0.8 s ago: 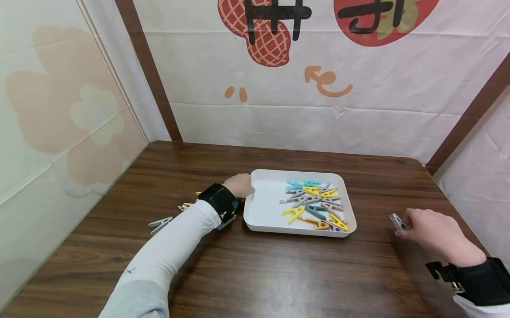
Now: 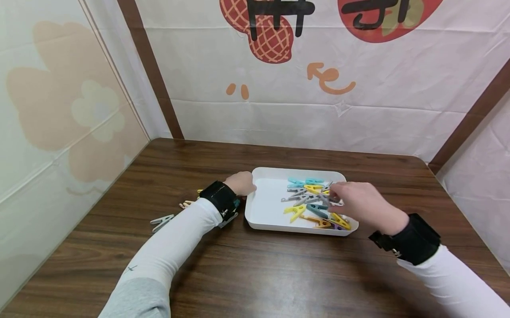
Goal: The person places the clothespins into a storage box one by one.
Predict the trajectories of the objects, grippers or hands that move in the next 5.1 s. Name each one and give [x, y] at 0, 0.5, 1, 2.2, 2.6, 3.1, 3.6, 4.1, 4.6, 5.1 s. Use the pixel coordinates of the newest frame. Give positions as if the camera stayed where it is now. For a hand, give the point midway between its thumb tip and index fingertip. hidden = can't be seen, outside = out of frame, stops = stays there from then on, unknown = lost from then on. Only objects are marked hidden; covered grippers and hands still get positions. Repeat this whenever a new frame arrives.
light grey clothespin: [333, 201] [299, 222] [291, 221] stops
yellow clothespin: [199, 191] [199, 191] [199, 191] [199, 191] [199, 191] [199, 191] [199, 191] [199, 191] [211, 192] [237, 167]
left hand: [241, 189] [241, 189] [241, 189] [242, 189] [241, 189] [244, 187] [212, 170] [197, 190] [195, 193] [224, 169]
right hand: [321, 207] [292, 223] [284, 223] [337, 192] [335, 197] stops

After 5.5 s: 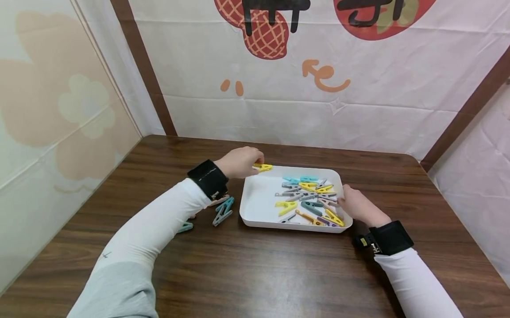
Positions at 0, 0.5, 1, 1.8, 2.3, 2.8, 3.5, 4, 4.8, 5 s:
yellow clothespin: [263, 167] [274, 178] [283, 179] [279, 180] stops
pale pink clothespin: [218, 201] [218, 201] [218, 201] [218, 201] [218, 201] [218, 201] [218, 198] [218, 191] [256, 168] [263, 174]
left hand: [249, 169] [261, 174] [269, 175] [268, 176] [235, 173] [194, 175] [204, 200] [203, 194] [241, 171] [247, 176]

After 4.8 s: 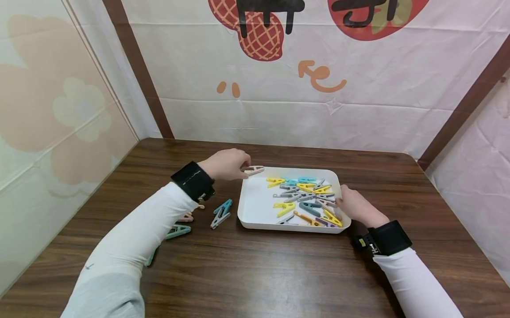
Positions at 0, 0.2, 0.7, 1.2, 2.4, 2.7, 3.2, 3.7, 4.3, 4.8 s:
pale pink clothespin: [253, 170] [260, 175] [265, 181] stops
turquoise clothespin: [223, 206] [223, 206] [223, 206] [223, 206] [223, 206] [227, 204] [227, 205] [228, 199] [239, 171] [262, 180]
left hand: [238, 173] [245, 178] [248, 182] [250, 180] [215, 195] [213, 207] [215, 209] [216, 203] [229, 176] [249, 181]

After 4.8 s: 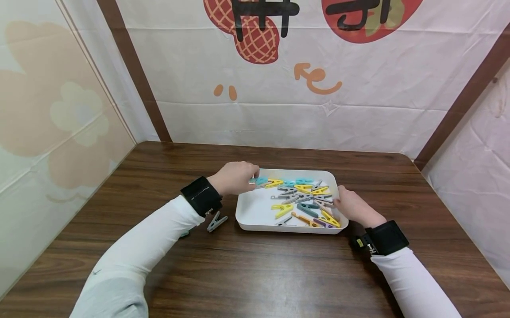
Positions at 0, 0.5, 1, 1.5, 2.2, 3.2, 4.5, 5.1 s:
turquoise clothespin: [259, 181] [257, 192] stops
light grey clothespin: [216, 223] [216, 223] [216, 223] [216, 223] [216, 223] [217, 221] [263, 180] hidden
left hand: [246, 183] [244, 189] [242, 189] [244, 185] [214, 200] [211, 217] [251, 183] [265, 193]

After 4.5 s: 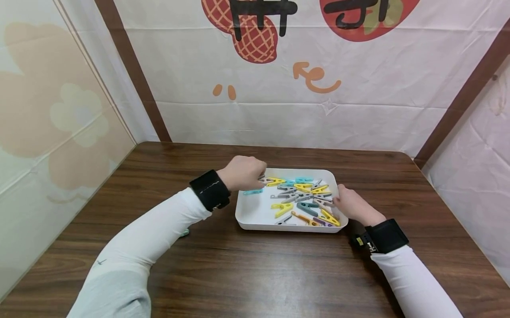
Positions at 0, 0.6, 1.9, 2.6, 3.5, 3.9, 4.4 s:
light grey clothespin: [262, 179] hidden [269, 199] stops
left hand: [250, 182] [265, 192] [241, 179] [178, 198] [181, 206] stops

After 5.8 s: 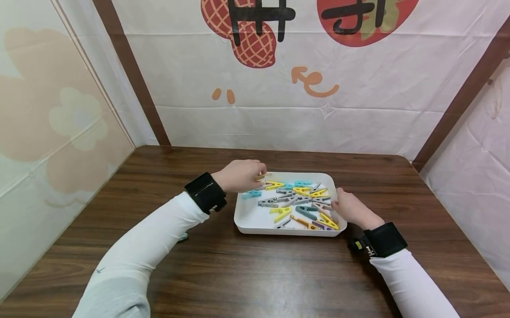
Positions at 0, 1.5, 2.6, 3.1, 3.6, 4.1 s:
beige clothespin: [261, 177] [263, 195] stops
left hand: [253, 181] [261, 192] [187, 191] [168, 217] [163, 221] [164, 222]

